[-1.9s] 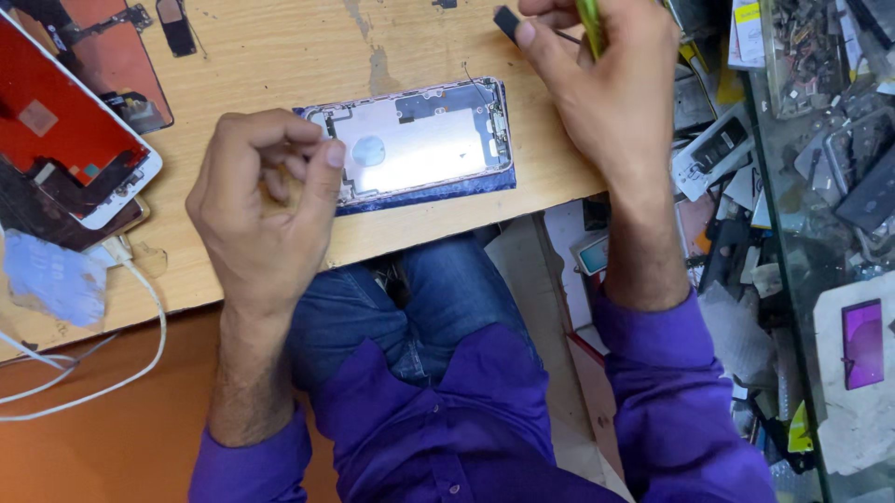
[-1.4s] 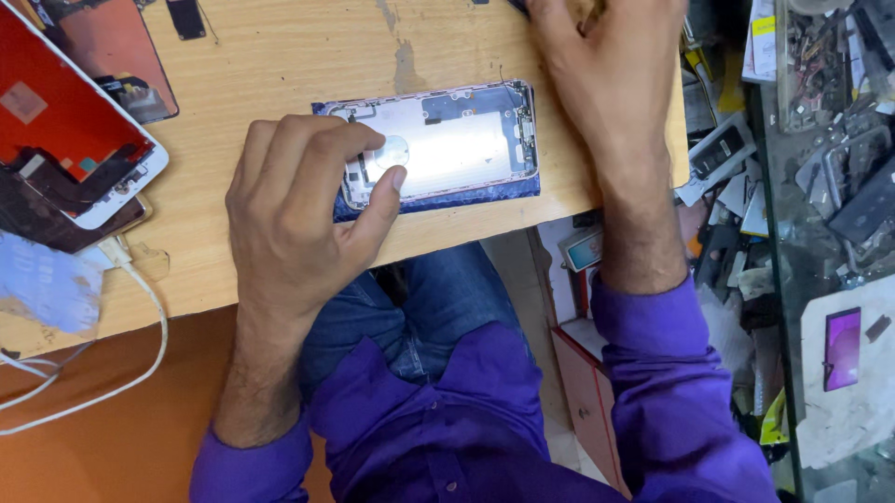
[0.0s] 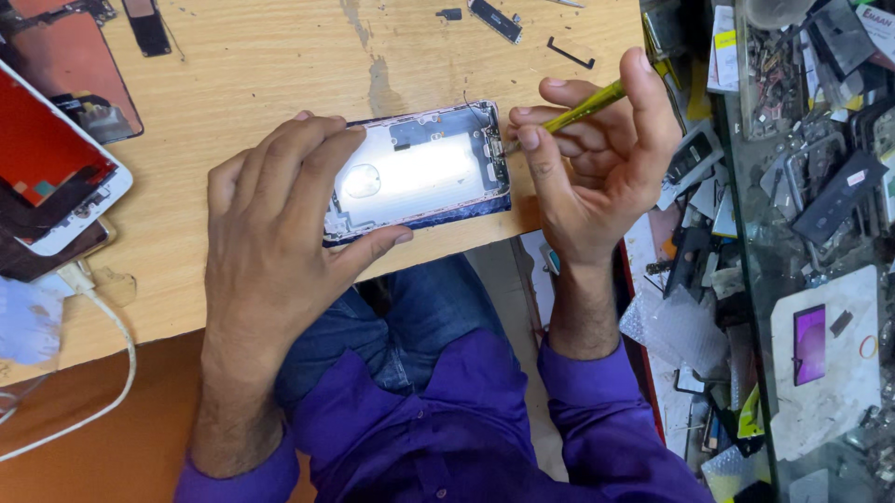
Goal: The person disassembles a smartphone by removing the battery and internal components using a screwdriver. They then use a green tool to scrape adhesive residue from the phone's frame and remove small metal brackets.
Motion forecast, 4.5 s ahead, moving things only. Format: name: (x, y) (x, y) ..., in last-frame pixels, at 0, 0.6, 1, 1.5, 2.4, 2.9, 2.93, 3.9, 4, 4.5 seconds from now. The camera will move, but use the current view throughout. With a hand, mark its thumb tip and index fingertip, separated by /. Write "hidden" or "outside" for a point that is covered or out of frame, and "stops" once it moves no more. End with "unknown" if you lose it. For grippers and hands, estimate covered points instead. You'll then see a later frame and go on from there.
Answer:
yellow-green screwdriver: (576, 112) (551, 137) (541, 136) (555, 131) (622, 111) (614, 90) (622, 94) (663, 87) (662, 86) (655, 91)
left hand: (409, 247)/(356, 139) (410, 243)/(361, 145) (410, 245)/(361, 147) (409, 241)/(363, 148) (417, 200)/(405, 152) (475, 149)/(464, 133) (472, 144)/(459, 128) (464, 73)/(459, 69) (460, 75)/(449, 68) (412, 176)/(399, 127)
right hand: (539, 127)/(643, 77) (524, 146)/(595, 98) (553, 146)/(584, 100) (550, 139)/(593, 82) (575, 120)/(718, 56) (577, 103)/(731, 41) (586, 101)/(741, 47) (618, 90)/(759, 71) stops

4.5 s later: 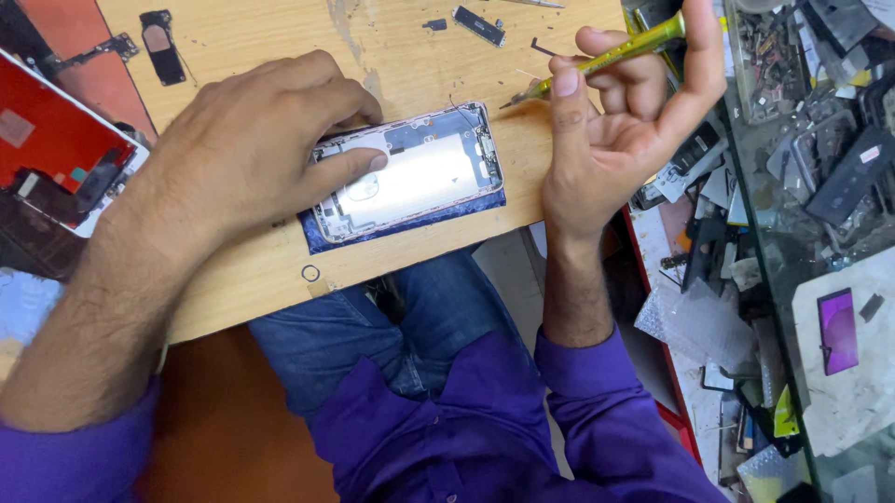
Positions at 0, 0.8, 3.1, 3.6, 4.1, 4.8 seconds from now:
yellow-green screwdriver: (604, 61) outside hidden hidden outside (705, 204)
small black rectangular phone component: (478, 25) (473, 14) hidden hidden (361, 4) (361, 4)
left hand: (377, 165)/(362, 119) (361, 161)/(339, 115) (361, 160)/(340, 121) (360, 161)/(338, 121) (359, 162)/(336, 120) (361, 191)/(350, 117)
right hand: (564, 64)/(698, 30) (493, 17)/outside unknown

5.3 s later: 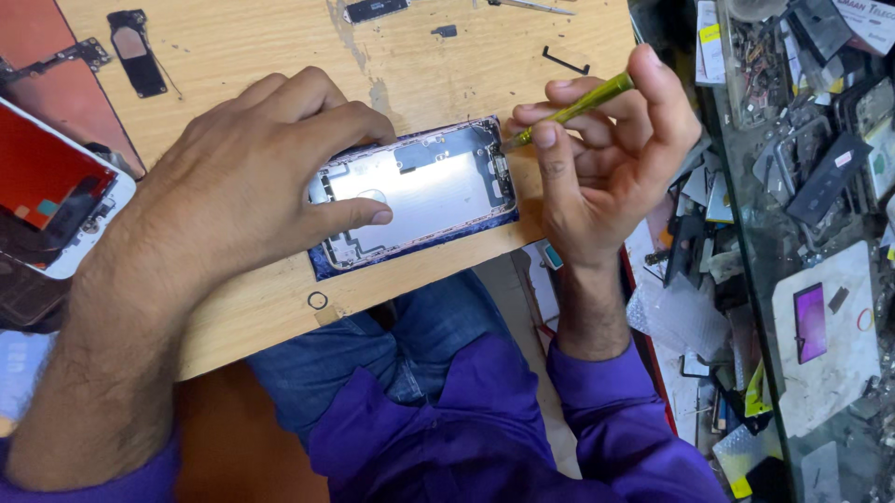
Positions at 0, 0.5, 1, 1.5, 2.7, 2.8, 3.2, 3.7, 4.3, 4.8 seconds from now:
yellow-green screwdriver: (576, 106) (579, 112) (542, 148) (545, 126) (529, 8) (504, 0) (495, 1) (493, 11) (491, 22) (500, 33)
right hand: (551, 116)/(669, 65) (552, 122)/(650, 80) (543, 144)/(596, 117) (551, 134)/(592, 92) outside outside (485, 24)/outside (478, 3)/outside (490, 46)/outside (491, 72)/(499, 1)

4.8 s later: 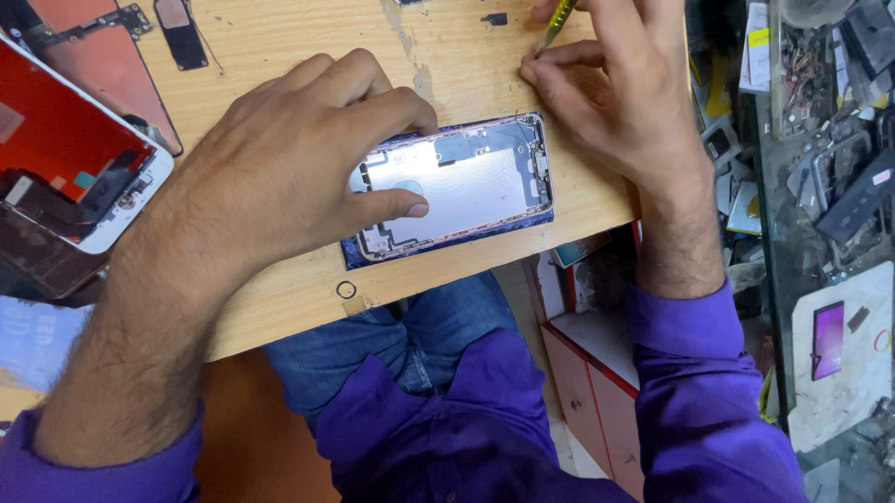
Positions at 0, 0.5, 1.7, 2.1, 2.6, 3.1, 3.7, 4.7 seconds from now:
yellow-green screwdriver: (557, 22) (561, 30) (604, 27) (650, 60) (650, 157) (633, 159) (605, 163) (642, 156)
right hand: (538, 62)/outside (524, 87)/(538, 58) (558, 30)/(576, 7) (679, 10)/outside (604, 163)/(747, 154) (591, 169)/(714, 142) (605, 156)/(685, 141) (609, 167)/(757, 143)

